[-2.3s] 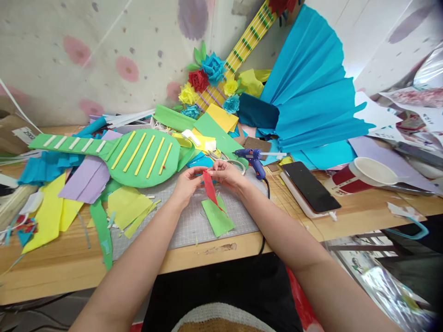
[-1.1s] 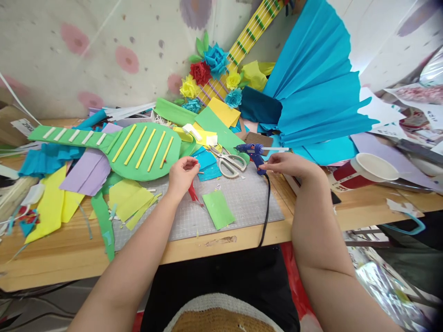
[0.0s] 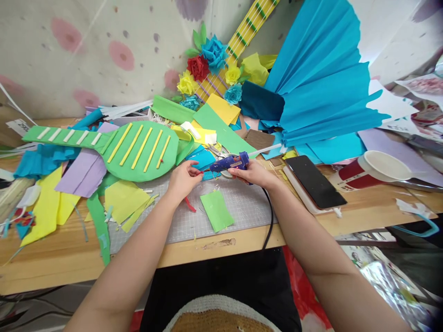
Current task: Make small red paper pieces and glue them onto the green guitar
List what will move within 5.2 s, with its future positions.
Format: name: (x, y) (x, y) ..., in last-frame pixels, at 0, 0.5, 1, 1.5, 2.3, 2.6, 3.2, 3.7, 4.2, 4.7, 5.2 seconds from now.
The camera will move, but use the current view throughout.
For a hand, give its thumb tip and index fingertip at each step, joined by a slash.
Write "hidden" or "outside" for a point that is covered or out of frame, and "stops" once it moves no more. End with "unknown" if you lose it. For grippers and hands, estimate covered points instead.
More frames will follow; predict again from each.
red paper strip: (188, 202) (189, 203) (189, 203) (189, 202) (188, 193) (185, 194) (186, 197) stops
blue hot glue gun: (232, 163) (231, 164) (231, 163) (232, 163) (263, 144) (256, 150) stops
right hand: (227, 170)/(236, 177) (226, 171)/(235, 177) (225, 171)/(236, 177) (227, 171)/(237, 177) (254, 151)/(259, 155) (247, 157)/(253, 159) (214, 167)/(218, 158) (206, 173)/(207, 164) (209, 173)/(200, 170) (212, 162)/(210, 162) (204, 167)/(208, 170)

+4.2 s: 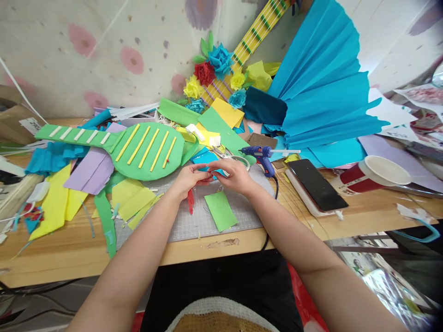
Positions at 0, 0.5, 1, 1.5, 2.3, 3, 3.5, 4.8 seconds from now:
red paper strip: (191, 196) (192, 200) (193, 199) (193, 199) (200, 186) (203, 191) (206, 192) (213, 185)
left hand: (213, 173)/(209, 166) (215, 174)/(206, 159) (214, 173)/(205, 158) (214, 172)/(206, 158) (209, 166)/(210, 169) (209, 171)/(209, 172) (209, 172)/(209, 173) (212, 164)/(209, 168)
right hand: (214, 173)/(205, 170) (217, 163)/(215, 162) (209, 167)/(213, 170) (217, 159)/(216, 166) (212, 169)/(209, 169) (212, 171)/(210, 172) (212, 171)/(210, 173) (211, 171)/(210, 167)

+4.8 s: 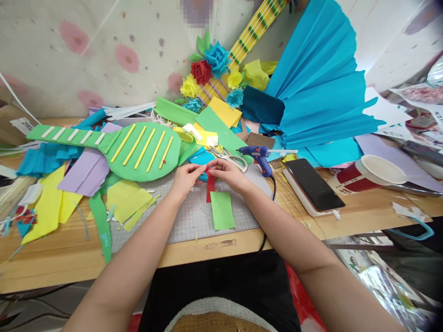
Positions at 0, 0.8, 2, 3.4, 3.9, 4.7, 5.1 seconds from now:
red paper strip: (210, 185) (213, 185) (211, 182) (202, 158) (194, 149) (193, 163) (190, 163)
white-handled scissors: (231, 160) (231, 160) (231, 160) (224, 161) (245, 142) (208, 174) (208, 173)
left hand: (209, 165)/(206, 168) (212, 174)/(210, 176) (204, 163)/(201, 163) (195, 162)/(194, 160) (185, 155)/(180, 155) (187, 161)/(187, 159) (188, 162)/(187, 160)
right hand: (208, 172)/(207, 168) (212, 176)/(206, 170) (209, 172)/(209, 168) (227, 166)/(233, 163) (224, 153)/(234, 147) (202, 182)/(214, 176) (201, 182)/(215, 178)

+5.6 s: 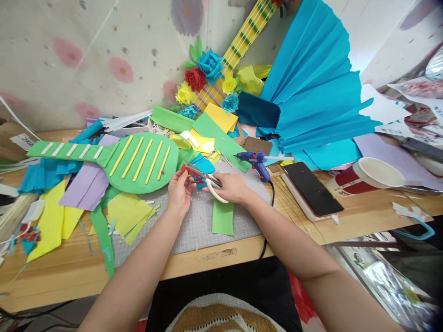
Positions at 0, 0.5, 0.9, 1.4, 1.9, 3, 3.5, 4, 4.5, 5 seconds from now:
red paper strip: (190, 171) (195, 171) (201, 170) (208, 179) (207, 179) (197, 173) (202, 174) (210, 177) stops
white-handled scissors: (208, 182) (220, 182) (226, 182) (226, 184) (227, 182) (213, 180) (218, 176) (226, 178) (223, 192) (223, 192)
left hand: (188, 171)/(185, 171) (189, 170)/(186, 169) (199, 175)/(196, 165) (200, 176)/(196, 165) (199, 176)/(193, 163) (192, 172)/(189, 170) (193, 171)/(186, 171) (201, 175)/(191, 172) (196, 174)/(187, 170) (197, 174)/(187, 170)
right hand: (203, 189)/(214, 184) (216, 190)/(228, 193) (223, 190)/(238, 193) (222, 190)/(239, 193) (222, 189)/(236, 192) (207, 188)/(218, 181) (211, 177)/(222, 178) (222, 177)/(229, 171) (255, 179)/(267, 183) (246, 161)/(249, 162)

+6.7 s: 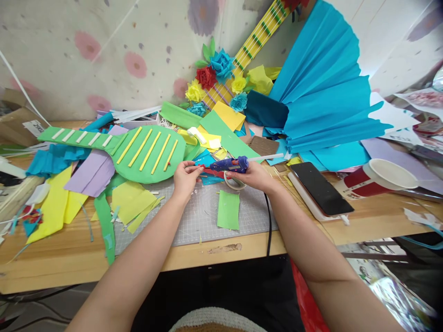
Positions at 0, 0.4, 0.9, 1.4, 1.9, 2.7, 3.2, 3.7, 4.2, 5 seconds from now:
blue hot glue gun: (233, 165) (233, 165) (234, 165) (234, 165) (234, 163) (248, 155) (245, 154) stops
left hand: (203, 167)/(194, 164) (204, 167)/(195, 164) (203, 167)/(193, 164) (205, 168)/(195, 165) (207, 168)/(196, 165) (207, 165)/(196, 162) (213, 168)/(203, 165) (217, 170)/(206, 162) (217, 170)/(207, 162) (219, 170)/(204, 165)
right hand: (225, 174)/(224, 169) (225, 174)/(225, 169) (227, 173)/(225, 168) (226, 173)/(224, 167) (226, 172)/(225, 166) (244, 162)/(258, 162) (222, 167)/(220, 164) (216, 167)/(214, 174) stops

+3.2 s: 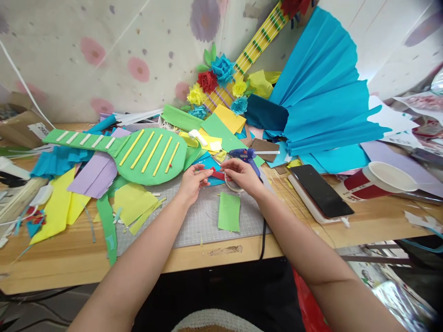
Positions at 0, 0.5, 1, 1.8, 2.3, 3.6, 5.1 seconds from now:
left hand: (214, 170)/(204, 167) (218, 172)/(207, 165) (218, 172)/(208, 164) (219, 172)/(205, 167) (220, 172)/(204, 169) (208, 164)/(206, 167) (213, 163)/(213, 171)
right hand: (223, 170)/(221, 167) (217, 170)/(215, 176) (218, 169)/(214, 174) (218, 169)/(212, 174) (218, 170)/(210, 173) (223, 170)/(218, 170) (218, 170)/(221, 181)

